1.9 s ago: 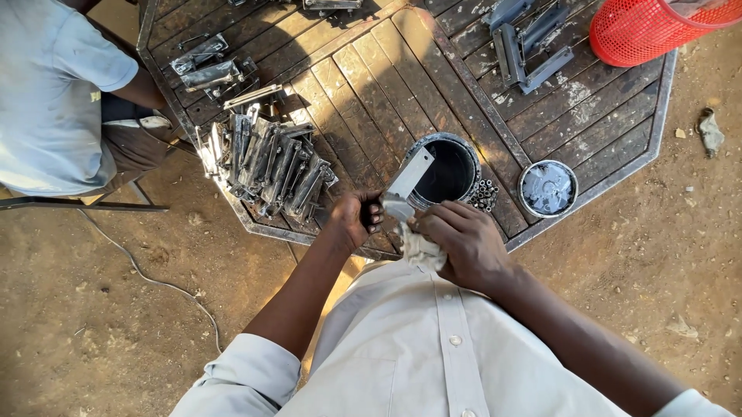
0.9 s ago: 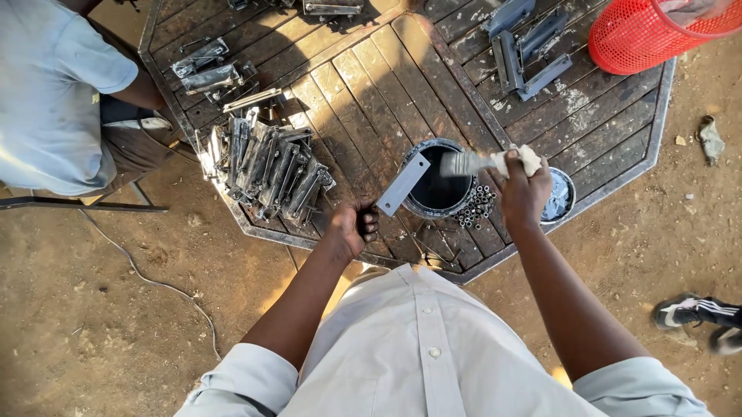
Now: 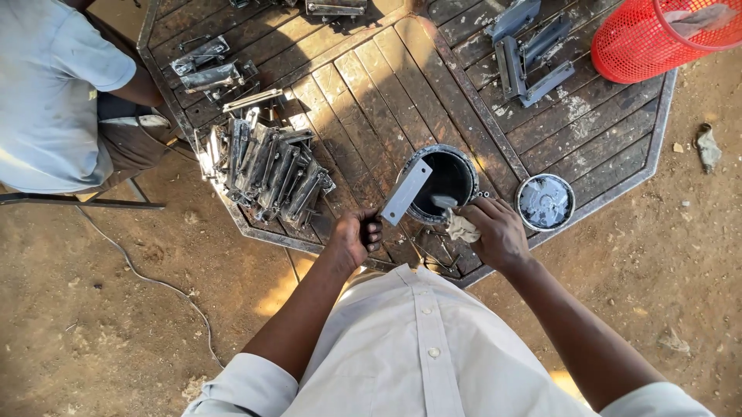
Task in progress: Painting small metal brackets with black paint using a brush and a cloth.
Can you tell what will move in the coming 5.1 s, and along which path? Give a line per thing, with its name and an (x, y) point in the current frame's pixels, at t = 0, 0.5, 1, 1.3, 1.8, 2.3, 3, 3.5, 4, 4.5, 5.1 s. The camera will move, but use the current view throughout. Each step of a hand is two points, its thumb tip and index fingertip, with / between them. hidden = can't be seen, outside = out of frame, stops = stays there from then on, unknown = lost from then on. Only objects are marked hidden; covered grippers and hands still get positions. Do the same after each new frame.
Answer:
grey metal bracket with holes: (406, 191) (406, 192) (406, 195) (405, 197) (405, 196) (407, 194) (407, 191) (408, 190) (407, 194) (412, 192) (426, 181)
paintbrush with cloth-wrapped handle: (454, 215) (459, 210) (471, 174) (471, 153) (471, 150) (481, 145) (425, 189) (432, 188) (451, 179) (485, 157) (460, 156)
left hand: (377, 209)/(375, 217) (377, 210)/(373, 218) (379, 211)/(373, 219) (378, 211)/(371, 220) (378, 211)/(371, 219) (378, 212)/(372, 220) (376, 210)/(370, 218) (377, 210)/(372, 218) (379, 215)/(374, 221) (385, 215)/(382, 220) (399, 211)/(403, 217)
right hand: (464, 224)/(461, 219) (472, 212)/(466, 208) (497, 157)/(496, 157) (495, 136)/(495, 138) (488, 131)/(494, 130) (505, 127)/(506, 131) (438, 170)/(438, 173) (446, 169)/(452, 169) (465, 159)/(470, 160) (509, 134)/(512, 138) (475, 138)/(479, 137)

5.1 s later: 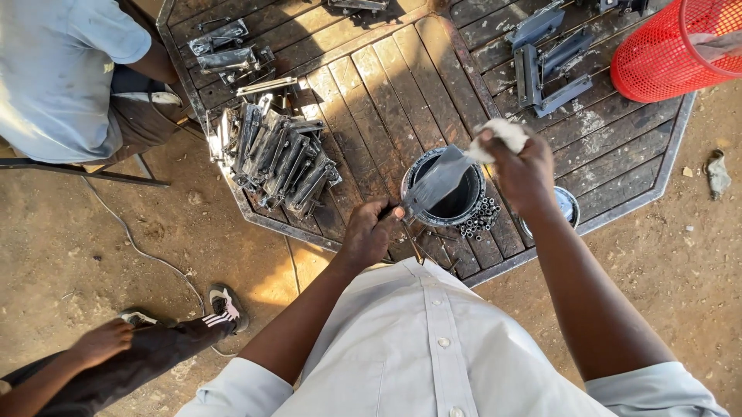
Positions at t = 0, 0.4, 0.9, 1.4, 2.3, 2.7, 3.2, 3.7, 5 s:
grey metal bracket with holes: (430, 182) (432, 189) (428, 192) (434, 188) (433, 181) (438, 200) (449, 212) (446, 202) (431, 194)
paintbrush with cloth-wrapped handle: (466, 160) (472, 163) (503, 165) (492, 175) (558, 136) (558, 160) (484, 200) (488, 190) (489, 191)
left hand: (400, 210)/(404, 216) (399, 209)/(404, 214) (397, 212)/(399, 220) (400, 210)/(399, 215) (400, 207)/(401, 209) (389, 222)/(401, 212) (407, 249)/(412, 225) (410, 237)/(407, 213) (397, 215)/(389, 210)
right hand: (483, 143)/(487, 143) (489, 146)/(492, 145) (527, 149)/(529, 150) (510, 155)/(506, 155) (589, 126)/(582, 130) (589, 160)/(584, 153) (496, 187)/(496, 189) (499, 175)/(504, 180) (503, 171)/(507, 176)

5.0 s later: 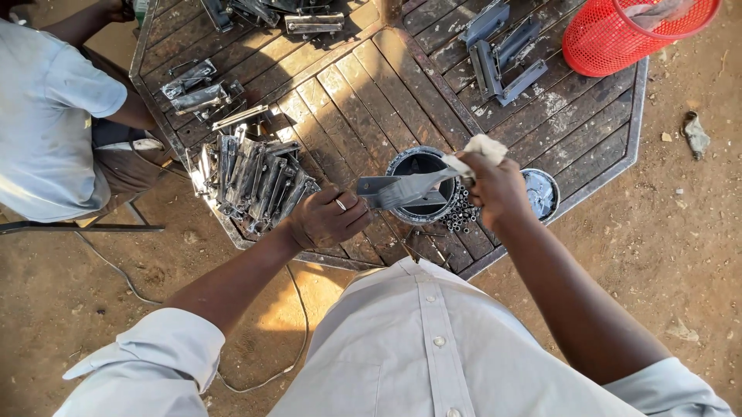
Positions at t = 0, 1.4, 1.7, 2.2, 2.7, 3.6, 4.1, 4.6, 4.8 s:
grey metal bracket with holes: (398, 190) (381, 179) (378, 175) (362, 176) (365, 192) (362, 187) (354, 172) (363, 167) (370, 159)
paintbrush with cloth-wrapped handle: (443, 175) (439, 179) (509, 167) (452, 172) (444, 173) stops
metal clamp plate with two bolts: (420, 246) (420, 246) (420, 246) (420, 246) (420, 246) (411, 241) (396, 241) (381, 164) (385, 157)
left hand: (368, 214)/(361, 212) (352, 211)/(353, 207) (345, 204)/(345, 205) (340, 204)/(339, 209) (343, 216)/(345, 222) (335, 211)/(333, 216) (331, 202)/(327, 205) (339, 197)/(336, 200) (343, 194)/(341, 198)
right hand: (462, 158)/(467, 161) (463, 168)/(461, 171) (532, 161)/(539, 164) (470, 179)/(466, 183) (472, 178)/(479, 181) (416, 254)/(417, 259) (420, 238)/(421, 245) (421, 194)/(415, 190) (418, 184)/(413, 179)

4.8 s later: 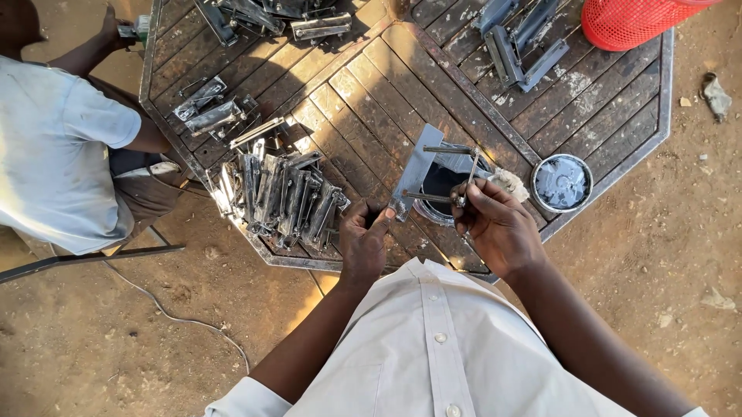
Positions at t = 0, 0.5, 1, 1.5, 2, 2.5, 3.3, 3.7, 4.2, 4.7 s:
grey metal bracket with holes: (416, 170) (425, 167) (422, 170) (439, 183) (401, 177) (416, 174) (406, 185) (409, 171) (420, 175) (403, 181)
metal clamp plate with two bolts: (459, 177) (465, 173) (453, 176) (436, 186) (398, 172) (406, 171) hidden hidden hidden hidden
left hand: (392, 209)/(390, 213) (399, 212)/(398, 214) (398, 210)/(397, 216) (408, 217)/(407, 222) (383, 206)/(381, 211) (395, 199)/(392, 209) (376, 177)/(395, 188) (414, 173)/(420, 197) (426, 188)/(421, 205) (410, 191)/(400, 215)
right hand: (471, 192)/(465, 188) (474, 186)/(469, 184) (458, 188)/(451, 189) (473, 177)/(472, 186) (499, 221)/(502, 228) (451, 223)/(457, 218) (406, 204)/(411, 201) (410, 195)/(408, 207) (411, 203)/(406, 218) (486, 179)/(514, 164)

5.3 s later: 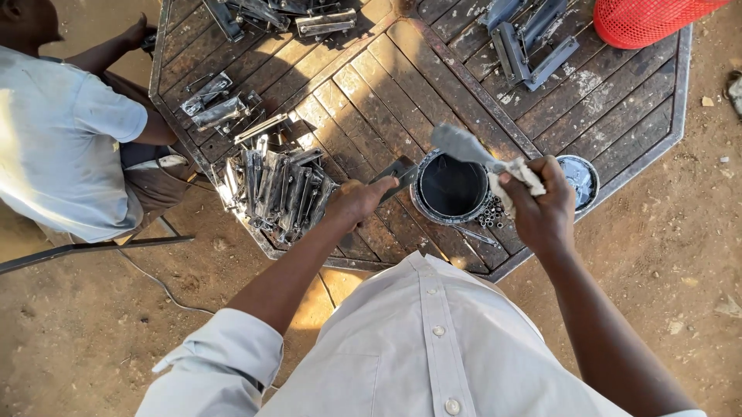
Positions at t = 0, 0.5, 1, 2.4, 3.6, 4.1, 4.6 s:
grey metal bracket with holes: (393, 180) (403, 176) (402, 167) (414, 185) stops
paintbrush with cloth-wrapped handle: (489, 161) (484, 174) (475, 183) (487, 188) (487, 198) (495, 190) (488, 189)
left hand: (388, 174)/(366, 195) (406, 169)/(374, 181) (414, 170)/(374, 171) (419, 182)/(385, 183) (417, 178)/(384, 180) (419, 172)/(379, 175) (419, 181)/(389, 184)
right hand: (500, 177)/(516, 178) (489, 187)/(504, 181) (482, 200)/(491, 198) (499, 202)/(513, 209) (491, 208)/(507, 208) (502, 203)/(520, 204) (495, 198)/(513, 200)

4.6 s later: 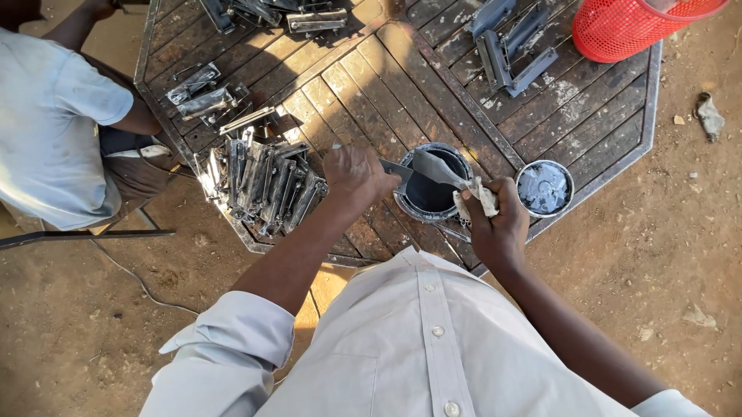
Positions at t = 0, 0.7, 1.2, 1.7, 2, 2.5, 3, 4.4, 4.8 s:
grey metal bracket with holes: (394, 175) (374, 151) (366, 127) (367, 124) (365, 130) (361, 140) (366, 137) (369, 98) (369, 96)
paintbrush with cloth-wrapped handle: (459, 182) (495, 184) (468, 193) (457, 218) (476, 185) (454, 184) (444, 195) (478, 160) (483, 159)
metal clamp plate with two bolts: hidden (371, 152) (372, 131) (370, 127) (367, 129) (365, 140) (371, 137) (381, 106) (381, 104)
left hand: (396, 176)/(367, 178) (379, 200)/(348, 147) (374, 178)/(332, 121) (372, 169)/(331, 110) (368, 177)/(327, 117) (367, 185)/(327, 127) (373, 178)/(335, 124) (385, 154)/(341, 96) (383, 152)/(339, 92)
right hand: (466, 192)/(483, 194) (521, 196)/(528, 195) (502, 194)/(508, 199) (475, 247)/(477, 242) (477, 191)/(497, 185) (453, 183)/(466, 177) (454, 211)/(454, 197) (517, 164)/(511, 162) (527, 164)/(513, 163)

